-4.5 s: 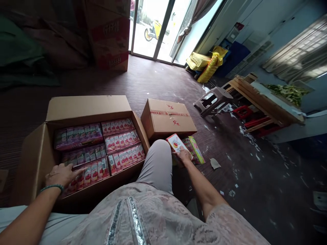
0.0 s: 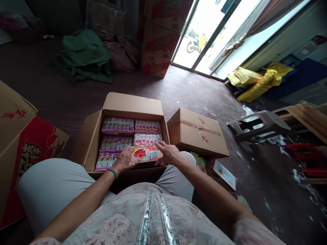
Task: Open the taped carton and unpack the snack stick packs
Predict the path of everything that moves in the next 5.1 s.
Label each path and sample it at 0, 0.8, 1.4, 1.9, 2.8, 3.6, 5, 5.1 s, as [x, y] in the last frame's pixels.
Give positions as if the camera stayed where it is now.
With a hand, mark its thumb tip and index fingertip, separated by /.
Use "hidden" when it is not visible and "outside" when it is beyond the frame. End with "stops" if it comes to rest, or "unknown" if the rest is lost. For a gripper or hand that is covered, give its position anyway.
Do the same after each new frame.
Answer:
red snack stick pack: [146, 155] [226, 161] [216, 176] [217, 174] [224, 173] stops
red snack stick pack: [151, 159] [151, 159] [151, 159] [151, 158] [139, 168] [146, 166] [213, 163] [209, 164]
small utility knife: hidden hidden [208, 167] [210, 159] hidden hidden [216, 164] [213, 167]
left hand: [136, 160]/[137, 149] [145, 145]/[145, 132] [145, 145]/[141, 150] [144, 143]/[144, 149] [136, 182]/[128, 163] [133, 182]/[127, 164] [145, 144]/[141, 134] [146, 147]/[141, 135]
right hand: [157, 162]/[156, 143] [220, 167]/[237, 163] [204, 165]/[207, 164] [203, 157]/[209, 155] [149, 162]/[147, 162] [170, 160]/[169, 161] [215, 168]/[219, 161] [208, 168]/[217, 162]

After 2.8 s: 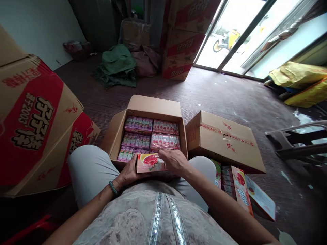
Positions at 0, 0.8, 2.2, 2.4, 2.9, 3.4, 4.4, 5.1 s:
red snack stick pack: [153, 163] [160, 163] [238, 174] [232, 175] [229, 184] [228, 182] [227, 178] [227, 178]
red snack stick pack: [165, 142] [165, 142] [164, 141] [165, 142] [163, 149] [163, 151] [163, 152] [165, 159]
left hand: [149, 175]/[144, 156] [147, 175]/[143, 157] [160, 144]/[157, 134] [161, 146]/[157, 134] [157, 151]/[150, 144] [162, 150]/[157, 151] [154, 164]/[150, 152] [151, 169]/[153, 156]
right hand: [163, 159]/[161, 158] [185, 161]/[183, 162] [240, 180]/[247, 173] [231, 179]/[244, 174] [221, 186]/[224, 190] unknown

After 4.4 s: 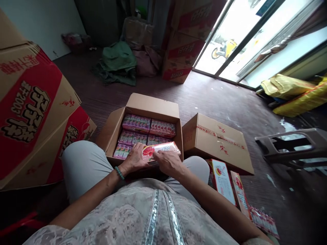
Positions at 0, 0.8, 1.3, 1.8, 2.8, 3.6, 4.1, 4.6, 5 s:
red snack stick pack: [160, 150] [161, 158] [159, 160] [240, 171] hidden hidden hidden hidden hidden
red snack stick pack: [163, 128] [163, 128] [163, 128] [163, 128] [163, 128] [161, 139] [161, 154] [162, 156] [160, 156]
left hand: [151, 161]/[148, 150] [149, 167]/[151, 153] [143, 165]/[146, 149] [138, 153]/[137, 148] [159, 129]/[156, 120] [154, 142]/[150, 134] [149, 158]/[145, 148] [149, 160]/[146, 152] [144, 161]/[145, 148]
right hand: [158, 159]/[156, 159] [185, 156]/[180, 157] [160, 165]/[160, 151] [234, 178]/[254, 175] [203, 153]/[203, 151] [198, 154]/[199, 149] [147, 157]/[146, 158] [151, 158]/[150, 159] [185, 153]/[184, 155]

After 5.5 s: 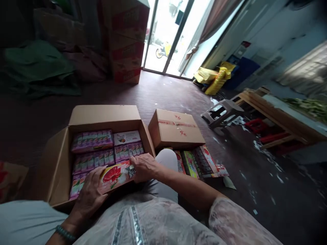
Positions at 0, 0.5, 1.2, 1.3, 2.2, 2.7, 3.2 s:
red snack stick pack: [119, 175] [188, 150] [192, 154] stops
purple snack stick pack: [92, 141] [93, 141] [96, 146] [94, 148] [123, 165] [127, 164] [119, 169]
left hand: [111, 185]/[105, 166] [97, 150]/[89, 139] [99, 145]/[96, 135] [93, 149]/[95, 140] [113, 187]/[101, 170] [110, 184]/[103, 172] [99, 189]/[97, 172]
right hand: [134, 175]/[133, 162] [186, 154]/[192, 152] [168, 149]/[172, 148] [168, 149]/[173, 148] [123, 172]/[121, 173] [110, 177]/[110, 178] [149, 155]/[151, 152]

